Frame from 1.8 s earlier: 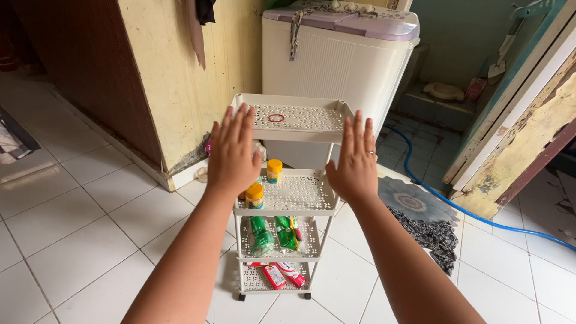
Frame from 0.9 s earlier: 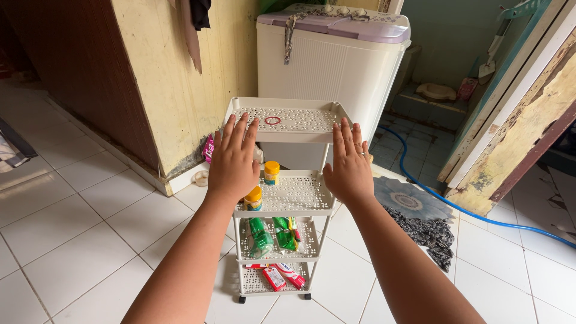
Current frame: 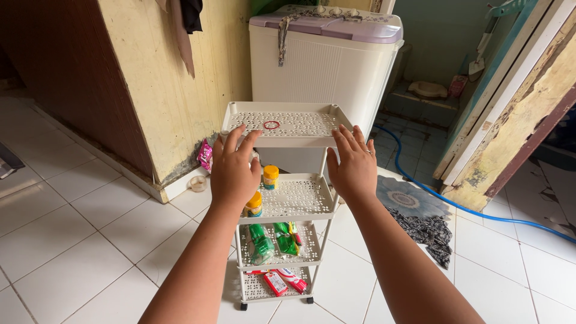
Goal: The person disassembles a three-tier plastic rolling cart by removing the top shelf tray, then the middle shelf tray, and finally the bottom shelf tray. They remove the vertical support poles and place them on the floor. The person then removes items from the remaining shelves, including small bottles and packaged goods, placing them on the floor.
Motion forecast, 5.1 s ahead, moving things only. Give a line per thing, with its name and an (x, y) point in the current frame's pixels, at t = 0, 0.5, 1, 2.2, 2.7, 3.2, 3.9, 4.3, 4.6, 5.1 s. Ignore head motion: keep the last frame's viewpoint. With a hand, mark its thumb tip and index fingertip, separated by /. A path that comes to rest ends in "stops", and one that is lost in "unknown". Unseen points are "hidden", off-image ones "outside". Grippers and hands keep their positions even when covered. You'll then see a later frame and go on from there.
white plastic rolling cart: (284, 220) (284, 220) (279, 221) (281, 227) (278, 229) stops
left hand: (254, 161)/(257, 132) (238, 156)/(245, 131) (224, 150)/(230, 151) (219, 154)/(231, 160) (219, 156)/(229, 166) (218, 155)/(228, 166) (218, 155)/(230, 161) (218, 152)/(227, 162) (217, 153)/(227, 165) (212, 147)/(223, 171)
right hand: (331, 149)/(334, 132) (336, 146)/(336, 134) (350, 147)/(337, 153) (355, 152)/(342, 163) (353, 152)/(344, 167) (355, 146)/(348, 168) (354, 147)/(341, 164) (355, 147)/(344, 167) (351, 146)/(344, 167) (351, 147)/(344, 169)

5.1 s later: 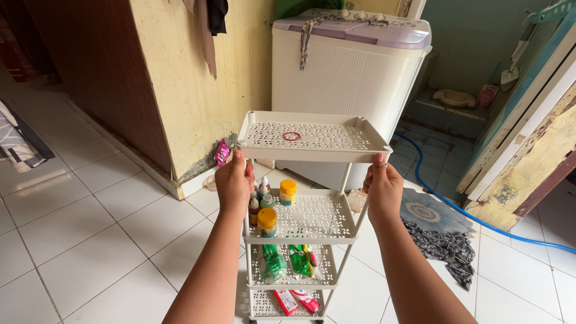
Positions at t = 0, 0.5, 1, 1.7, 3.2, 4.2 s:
white plastic rolling cart: (298, 239) (299, 240) (308, 238) (303, 235) (294, 235) (273, 224)
white perforated shelf tray: (311, 137) (312, 137) (324, 138) (322, 143) (295, 134) (276, 134)
left hand: (236, 149)/(245, 173) (237, 149)/(259, 164) (273, 169)/(289, 179) (261, 182)/(278, 195) (285, 206)/(284, 202) (212, 146)/(204, 143)
right hand: (382, 155)/(373, 178) (391, 141)/(384, 141) (404, 132)/(390, 139) (401, 143)/(405, 141) (345, 178)/(343, 181) (301, 215)/(302, 203)

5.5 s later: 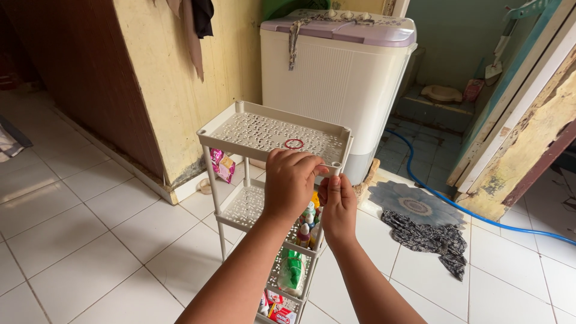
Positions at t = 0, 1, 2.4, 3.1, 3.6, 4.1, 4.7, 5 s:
white plastic rolling cart: (270, 232) (269, 237) (265, 234) (262, 235) (266, 238) (277, 242) (285, 245) (284, 247)
white perforated shelf tray: (275, 136) (277, 139) (277, 140) (276, 141) (275, 142) (287, 137) (296, 143) (298, 146)
left hand: (313, 166)/(320, 166) (314, 161)/(308, 157) (173, 141)/(176, 138) (194, 145)/(208, 149) (186, 146)/(206, 157) (213, 165)/(225, 168) (232, 182)/(238, 200) (238, 182)/(240, 201)
right hand: (335, 177)/(322, 186) (330, 176)/(320, 190) (324, 181)/(315, 197) (325, 180)/(315, 195) (332, 179)/(321, 193) (355, 163)/(343, 180) (378, 161)/(364, 173) (310, 176)/(329, 154)

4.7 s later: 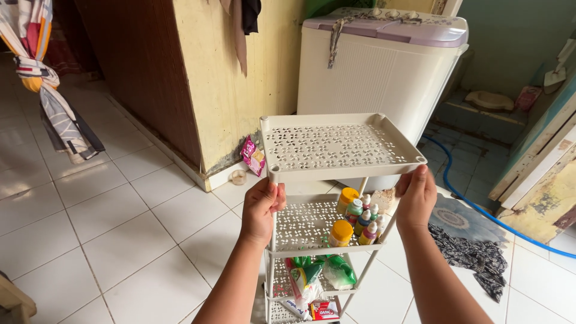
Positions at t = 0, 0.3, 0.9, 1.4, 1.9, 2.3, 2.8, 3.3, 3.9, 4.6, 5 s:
white plastic rolling cart: (320, 248) (319, 250) (318, 249) (323, 255) (320, 266) (317, 264) (323, 268) (317, 281) stops
white perforated shelf tray: (337, 146) (338, 150) (343, 144) (352, 164) (328, 169) (320, 182) (355, 168) (367, 201) outside outside outside
left hand: (271, 182)/(276, 199) (277, 182)/(278, 201) (283, 182)/(288, 197) (274, 184)/(281, 205) (262, 182)/(267, 207) (258, 193)/(272, 213) (272, 201)/(265, 190) (300, 248)/(281, 225) outside outside outside
right hand: (424, 167)/(406, 179) (351, 180)/(373, 158) (291, 181)/(278, 153) (287, 195)/(281, 183) (283, 191)/(269, 183) (304, 215)/(278, 195) (356, 211)/(342, 203) (400, 272)/(397, 281) outside outside outside

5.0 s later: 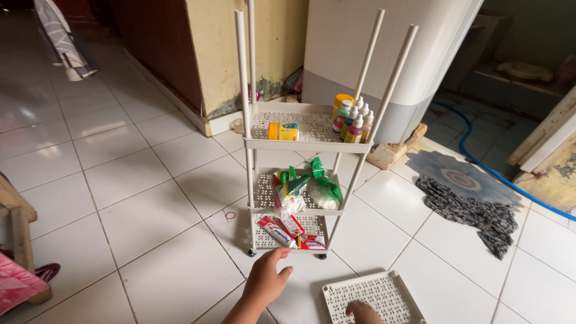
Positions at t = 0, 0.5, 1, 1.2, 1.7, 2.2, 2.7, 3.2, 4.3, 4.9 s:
white plastic rolling cart: (303, 153) (303, 153) (303, 153) (303, 153) (303, 153) (303, 153) (303, 153) (303, 152) (284, 157) (292, 153)
small jar with yellow lid: (284, 132) (284, 132) (298, 131) (301, 126) (330, 122) (322, 120) (310, 122) (293, 115) (262, 137) (269, 137)
left hand: (290, 269)/(287, 251) (284, 155)/(277, 136) (283, 148)/(287, 124) (290, 141)/(297, 115) (295, 143)/(307, 132) (324, 130)/(314, 114) (321, 131)/(308, 118) (308, 120)/(294, 110) (281, 137)/(263, 134) (284, 140)/(267, 132)
right hand: (346, 312)/(348, 305) (319, 159)/(324, 151) (292, 137)/(301, 112) (295, 138)/(304, 112) (319, 128)/(335, 112) (316, 136)/(330, 112) (381, 151)/(392, 138) (354, 164)/(356, 162) (342, 144)/(343, 163) (352, 138)/(351, 132)

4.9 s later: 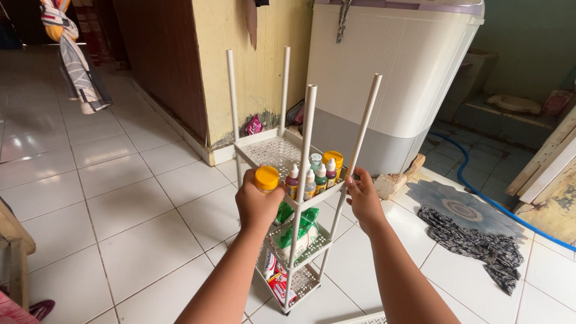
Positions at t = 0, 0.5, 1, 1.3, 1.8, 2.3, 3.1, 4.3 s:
white plastic rolling cart: (290, 193) (296, 191) (274, 190) (280, 196) stops
small jar with yellow lid: (266, 179) (251, 163) (211, 190) (258, 222) (316, 303) outside outside outside
left hand: (282, 183)/(264, 174) (271, 165)/(250, 163) (235, 183)/(218, 181) (274, 214)/(265, 208) (305, 300)/(310, 290) outside/(299, 308) (298, 317)/(294, 304) (255, 183)/(238, 166)
right hand: (350, 178)/(349, 171) (324, 188)/(338, 182) (288, 185)/(311, 184) (307, 206)/(330, 195) (309, 315)/(319, 292) outside outside (322, 202)/(337, 185)

